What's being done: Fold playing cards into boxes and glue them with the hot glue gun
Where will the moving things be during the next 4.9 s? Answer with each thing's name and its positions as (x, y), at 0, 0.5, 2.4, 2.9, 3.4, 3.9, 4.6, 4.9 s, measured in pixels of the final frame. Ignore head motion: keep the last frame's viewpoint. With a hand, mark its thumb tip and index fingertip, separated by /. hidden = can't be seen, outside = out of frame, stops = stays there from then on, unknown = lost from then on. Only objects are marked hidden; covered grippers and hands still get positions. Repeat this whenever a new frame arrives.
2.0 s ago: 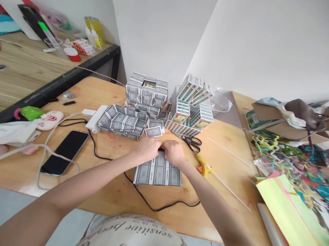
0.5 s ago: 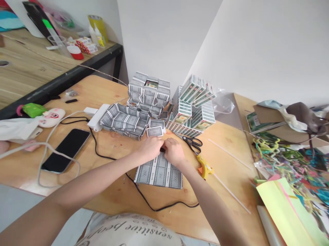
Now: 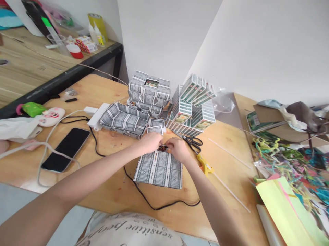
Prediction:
left hand: (159, 143)/(161, 146) (159, 144)/(162, 147) (159, 150)/(162, 151) (159, 152)/(156, 156) (160, 151)/(161, 155) (162, 151)/(166, 153) (160, 152)/(163, 152) (162, 153)/(164, 155)
right hand: (170, 145)/(165, 147) (170, 147)/(166, 150) (171, 151)/(168, 154) (171, 153)/(168, 155) (170, 154)/(169, 156) (171, 155)/(169, 158) (169, 155)/(163, 153) (169, 154)/(165, 155)

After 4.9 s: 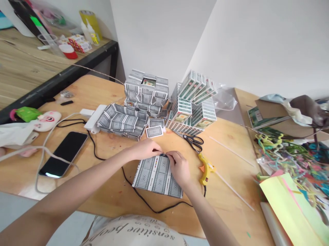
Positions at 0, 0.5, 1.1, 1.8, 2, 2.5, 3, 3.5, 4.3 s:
right hand: (170, 156)/(165, 156) (174, 153)/(169, 161) (177, 154)/(171, 160) (177, 154)/(175, 151) (176, 154)/(174, 153) (172, 157)/(169, 157) (170, 160)/(167, 164) (168, 156)/(164, 161) (177, 154)/(170, 158)

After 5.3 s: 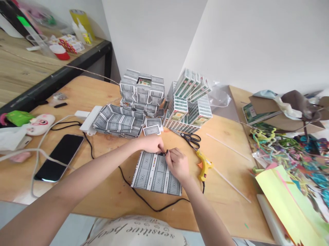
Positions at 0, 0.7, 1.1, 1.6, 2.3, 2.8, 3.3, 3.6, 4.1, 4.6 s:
grey patterned playing-card box: (157, 172) (157, 172) (158, 173) (157, 174) (156, 172) (162, 170) (167, 156) (166, 157) (169, 161) (178, 160)
left hand: (159, 152)/(165, 156) (161, 156)/(165, 151) (160, 155)/(162, 152) (159, 155)/(162, 153) (156, 152)/(158, 151) (145, 168)/(163, 142) (154, 162)/(162, 149) (151, 158)/(157, 152) (156, 163)/(161, 155) (156, 173)/(166, 148)
right hand: (167, 153)/(165, 162) (164, 175)/(185, 160) (174, 165)/(176, 162) (176, 163)/(178, 158) (177, 158)/(180, 153) (177, 171)/(187, 139) (196, 149)/(196, 142) (199, 166)/(206, 169) (199, 161)/(214, 161) (180, 166)/(183, 153)

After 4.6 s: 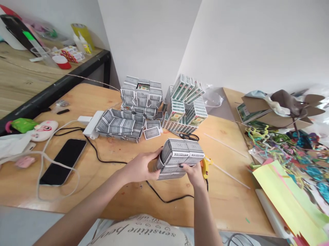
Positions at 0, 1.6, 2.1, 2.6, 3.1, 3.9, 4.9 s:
grey patterned playing-card box: (178, 158) (171, 159) stops
yellow hot glue gun: (206, 165) hidden (181, 150) (178, 149) (176, 145) stops
left hand: (158, 171)/(166, 147) (158, 158)/(162, 154) (160, 159)/(163, 153) (160, 159)/(163, 153) (160, 159)/(164, 153) (160, 160)/(164, 152) (161, 150)/(163, 154)

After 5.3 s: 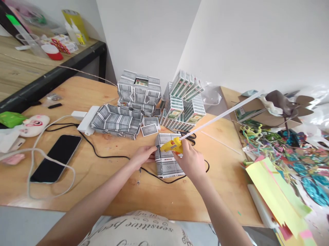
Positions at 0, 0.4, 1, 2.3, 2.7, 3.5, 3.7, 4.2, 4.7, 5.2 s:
grey patterned playing-card box: (169, 158) (169, 157) (169, 158) (169, 157) (172, 155) (171, 154) (170, 154) (172, 151) (173, 143) (172, 144)
yellow hot glue gun: (173, 146) (174, 145) (175, 146) (178, 154) (207, 161) (204, 166) stops
left hand: (159, 148)/(160, 151) (159, 147)/(160, 151) (159, 147)/(160, 151) (159, 148)/(160, 151) (160, 147)/(161, 151) (162, 148)/(163, 150) (162, 149)/(162, 150) (164, 149)/(159, 144) (166, 148)/(158, 140) (166, 150)/(160, 138)
right hand: (178, 151)/(180, 144) (182, 152)/(181, 141) (185, 154)/(180, 142) (187, 161)/(185, 150) (202, 163)/(206, 166) (175, 148)/(179, 145) (174, 149)/(179, 145) (171, 149)/(184, 142) (167, 153)/(185, 139) (167, 150)/(184, 140)

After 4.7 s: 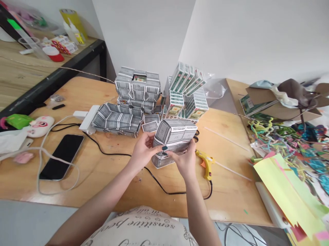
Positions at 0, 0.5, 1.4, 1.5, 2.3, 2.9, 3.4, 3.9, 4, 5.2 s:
grey patterned playing-card box: (173, 141) (172, 142) (174, 139) (172, 139) (168, 135) (170, 136) (171, 144) (173, 143) (175, 144) (172, 145)
left hand: (165, 146)/(157, 137) (165, 148)/(159, 136) (162, 146)/(157, 131) (161, 146)/(157, 130) (153, 151)/(150, 132) (155, 151)/(153, 132) (156, 155)/(159, 133) (154, 157)/(157, 133) (155, 159)/(157, 135) (155, 158)/(157, 137)
right hand: (167, 150)/(185, 136) (167, 148)/(185, 137) (168, 148)/(188, 135) (167, 148)/(186, 134) (162, 146)/(184, 133) (164, 146)/(186, 135) (172, 144)/(183, 130) (172, 149)/(184, 136) (172, 153)/(180, 141) (170, 152)/(177, 140)

